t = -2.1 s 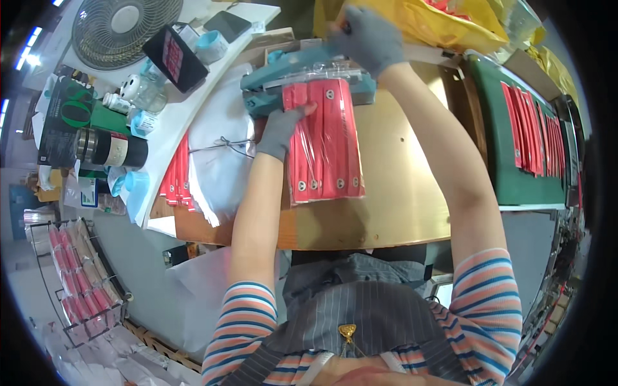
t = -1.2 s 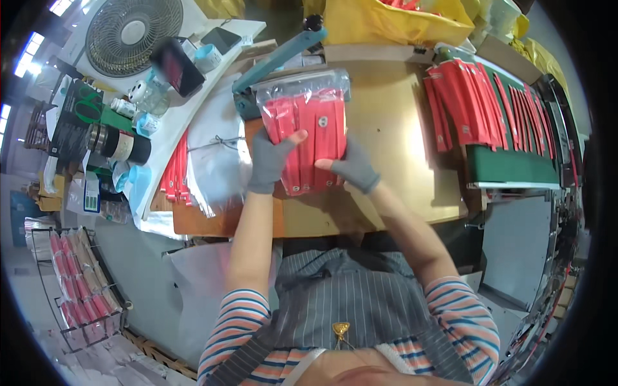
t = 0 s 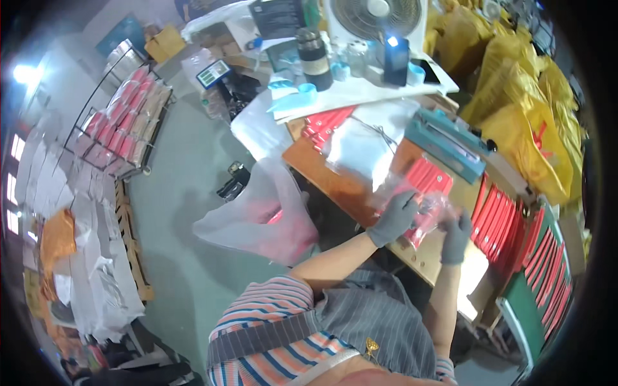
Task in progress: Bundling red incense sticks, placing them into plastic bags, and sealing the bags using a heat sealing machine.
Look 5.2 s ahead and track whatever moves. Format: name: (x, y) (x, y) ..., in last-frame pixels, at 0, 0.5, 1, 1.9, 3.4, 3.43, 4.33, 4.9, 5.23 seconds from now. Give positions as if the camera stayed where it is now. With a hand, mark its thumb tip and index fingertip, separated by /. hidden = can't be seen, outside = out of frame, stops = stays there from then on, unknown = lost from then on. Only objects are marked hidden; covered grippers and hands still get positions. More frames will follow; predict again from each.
bundle of red wrapped sticks: (497, 222) (497, 222) (497, 222) (497, 222) (497, 222) (497, 222) (488, 203) (472, 220) (452, 242)
small clear plastic bag: (415, 207) (423, 187) (402, 184) (414, 175) (425, 188) (426, 187) (463, 179) (459, 183) (440, 197)
left hand: (421, 200)/(423, 202) (456, 206)/(463, 197) (434, 195)/(431, 184) (441, 194)/(438, 178) (456, 208)/(449, 190) (462, 205)/(453, 189) (493, 213)/(491, 191) (460, 246)/(476, 214) (455, 254)/(470, 227)
right hand: (448, 213)/(447, 208) (436, 259)/(452, 245) (422, 247)/(438, 237) (424, 245)/(443, 235) (551, 253)/(553, 265) (545, 246)/(550, 258) (500, 211)/(499, 200) (460, 244)/(502, 203) (460, 230)/(489, 204)

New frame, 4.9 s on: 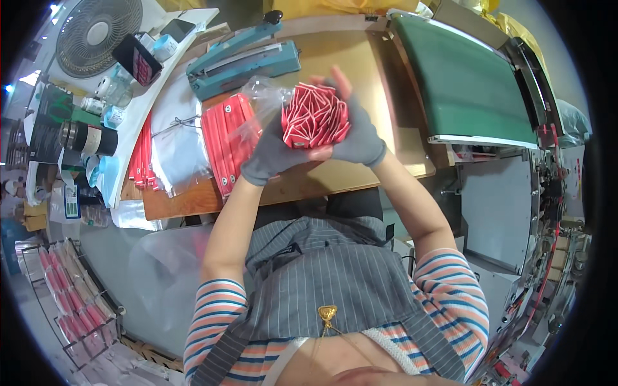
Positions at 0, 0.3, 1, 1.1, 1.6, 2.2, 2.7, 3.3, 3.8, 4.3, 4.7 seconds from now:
bundle of red wrapped sticks: (314, 118) (309, 164) (307, 213) (307, 206) (303, 154) (311, 119) (327, 131) (348, 197) (334, 196) (331, 196) (325, 192)
small clear plastic bag: (261, 106) (252, 142) (267, 136) (279, 146) (304, 151) (306, 109) (318, 109) (352, 187) (337, 187) (335, 188) (327, 185)
left hand: (324, 155)/(313, 108) (322, 172)/(315, 128) (315, 185)/(309, 179) (272, 183)/(268, 185) (275, 111)/(272, 97) (251, 65)/(258, 62) (306, 52)/(319, 54) (359, 165)/(364, 145) (345, 165)/(351, 146) (341, 167)/(347, 146) (326, 160)/(329, 147)
right hand: (313, 162)/(326, 74) (289, 162)/(306, 95) (304, 114)/(265, 129) (314, 141)/(281, 139) (343, 115)/(346, 112) (352, 73)/(348, 67) (322, 120)/(352, 79) (518, 264)/(523, 260) (498, 336)/(503, 334) (499, 322)/(502, 322) (517, 37)/(509, 39)

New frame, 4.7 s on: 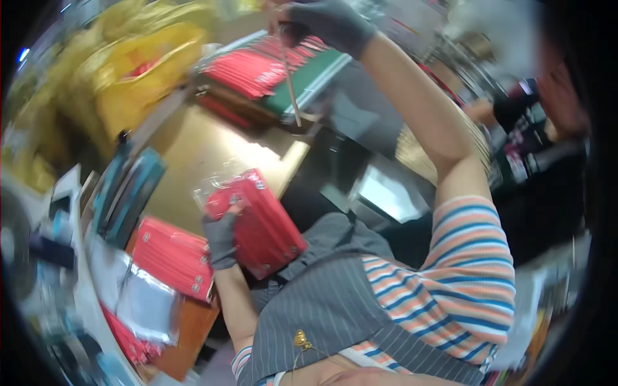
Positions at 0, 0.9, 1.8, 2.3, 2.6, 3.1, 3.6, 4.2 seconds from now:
bagged pack of red sticks: (174, 258) (174, 258) (174, 258) (174, 264) (175, 268) (206, 240) (232, 249) (232, 249)
teal heat sealer lever: (108, 188) (108, 188) (111, 201) (100, 194) (100, 194) (100, 194) (95, 209) (109, 196)
bundle of red wrapped sticks: (258, 224) (213, 237) (167, 219) (168, 281) (225, 370) (216, 346) (160, 230) (164, 235)
small clear plastic bag: (253, 219) (208, 233) (164, 216) (161, 278) (218, 372) (210, 346) (155, 228) (160, 233)
left hand: (236, 205)/(228, 196) (193, 217)/(183, 214) (139, 203)/(139, 204) (147, 270)/(135, 270) (204, 372)/(195, 375) (189, 345)/(179, 343) (125, 219)/(125, 223) (128, 221)/(135, 222)
right hand: (274, 9)/(270, 16) (155, 206)/(161, 197) (127, 156)/(131, 154) (169, 253)/(163, 224) (164, 259)/(157, 260) (192, 229)/(190, 231) (89, 165)/(96, 154) (121, 149)/(130, 137)

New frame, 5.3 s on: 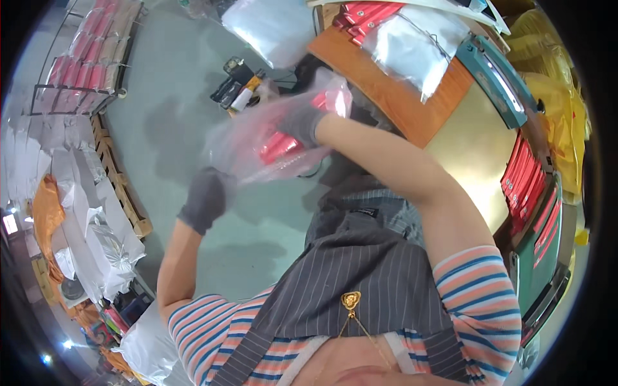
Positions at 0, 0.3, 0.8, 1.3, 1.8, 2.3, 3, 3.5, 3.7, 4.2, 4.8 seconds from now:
large translucent plastic sack: (270, 135) (294, 122) (315, 109) stops
bundle of red wrapped sticks: (523, 179) (523, 179) (523, 179) (510, 173) (505, 168) (498, 165) (511, 169) (459, 207) (461, 203) (453, 201) (459, 205)
small clear plastic bag: hidden hidden hidden hidden hidden hidden (430, 51) (430, 51) (416, 47) (485, 135) (508, 183)
left hand: (230, 186)/(226, 184) (235, 189)/(235, 186) (295, 133)/(298, 101) (506, 145)/(498, 123) (521, 161)/(508, 156) (516, 153)/(500, 148) (494, 189)/(513, 153) (473, 175)/(474, 162) (398, 65)/(387, 57) (477, 129)/(468, 134) (467, 197)/(453, 194)
right hand: (286, 134)/(271, 116) (341, 94)/(328, 77) (471, 86)/(487, 64) (521, 172)/(529, 184) (518, 160)/(511, 165) (513, 158)/(500, 152) (505, 186)/(536, 156) (494, 162)/(481, 162) (495, 160)/(483, 161) (491, 160)/(481, 152) (475, 215)/(465, 190)

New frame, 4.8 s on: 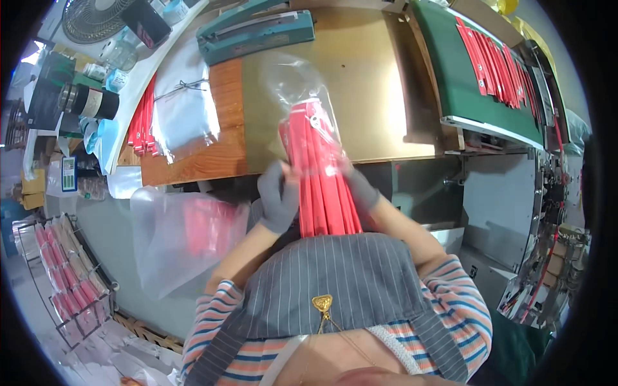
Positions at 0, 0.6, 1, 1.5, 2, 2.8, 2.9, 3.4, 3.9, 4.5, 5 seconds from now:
teal heat sealer lever: (241, 14) (241, 14) (241, 14) (241, 14) (241, 14) (248, 24) (245, 26) (247, 9) stops
bundle of red wrapped sticks: (319, 169) (312, 56) (342, 92) (286, 68) (242, 79) (261, 76) (257, 76) (257, 72) (261, 91) (255, 92) (255, 92)
small clear plastic bag: (304, 116) (313, 53) (344, 82) (289, 58) (253, 75) (261, 73) (257, 74) (256, 67) (260, 84) (255, 88) (255, 88)
bundle of red wrapped sticks: (492, 66) (492, 66) (492, 66) (492, 66) (492, 66) (492, 66) (492, 66) (492, 66) (492, 66) (381, 21) (402, 22)
left hand: (298, 169)/(290, 179) (267, 64)/(267, 74) (278, 31)/(271, 22) (235, 32)/(235, 47) (232, 14)/outside (250, 53)/(251, 54) (246, 55)/(248, 56) (248, 61)/(243, 52) (258, 121)/(250, 115) (341, 64)/(316, 45) (342, 71)/(323, 46)
right hand: (330, 166)/(315, 148) (367, 21)/(363, 18) (367, 27)/(364, 28) (348, 16)/(344, 17) (285, 50)/(292, 43) outside/(303, 1) (294, 1)/(299, 3) (278, 76)/(301, 41) (292, 93)/(310, 65) (385, 36)/(397, 30) (492, 73)/(503, 81)

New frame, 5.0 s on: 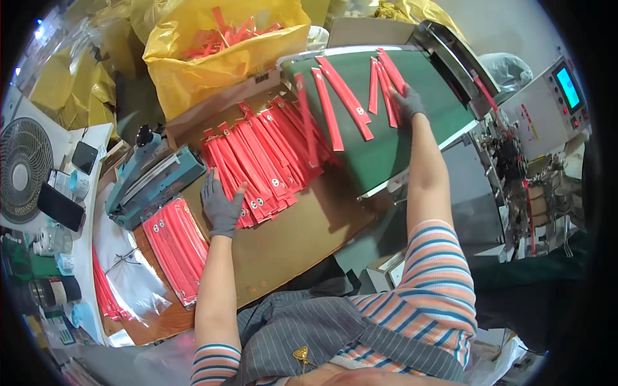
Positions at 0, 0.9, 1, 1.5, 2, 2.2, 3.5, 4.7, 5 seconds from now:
bundle of red wrapped sticks: (256, 166) (242, 179) (245, 185) (232, 223) (227, 261) (229, 255) (260, 314) (232, 193) (238, 216)
small clear plastic bag: (130, 270) (130, 270) (130, 270) (130, 270) (130, 270) (130, 270) (195, 261) (232, 168) (238, 190)
left hand: (243, 185)/(215, 168) (221, 157)/(228, 160) (229, 164)/(233, 167) (247, 254)/(216, 205) (250, 290)/(216, 241) (250, 287)/(221, 239) (155, 282)/(164, 278) (176, 205)/(178, 199) (175, 213)/(179, 193)
right hand: (391, 89)/(405, 85) (226, 162)/(235, 160) (234, 166)/(233, 168) (242, 253)/(224, 176) (241, 311)/(217, 218) (234, 300)/(211, 224) (224, 273)/(204, 264) (276, 153)/(277, 148) (271, 167)/(276, 159)

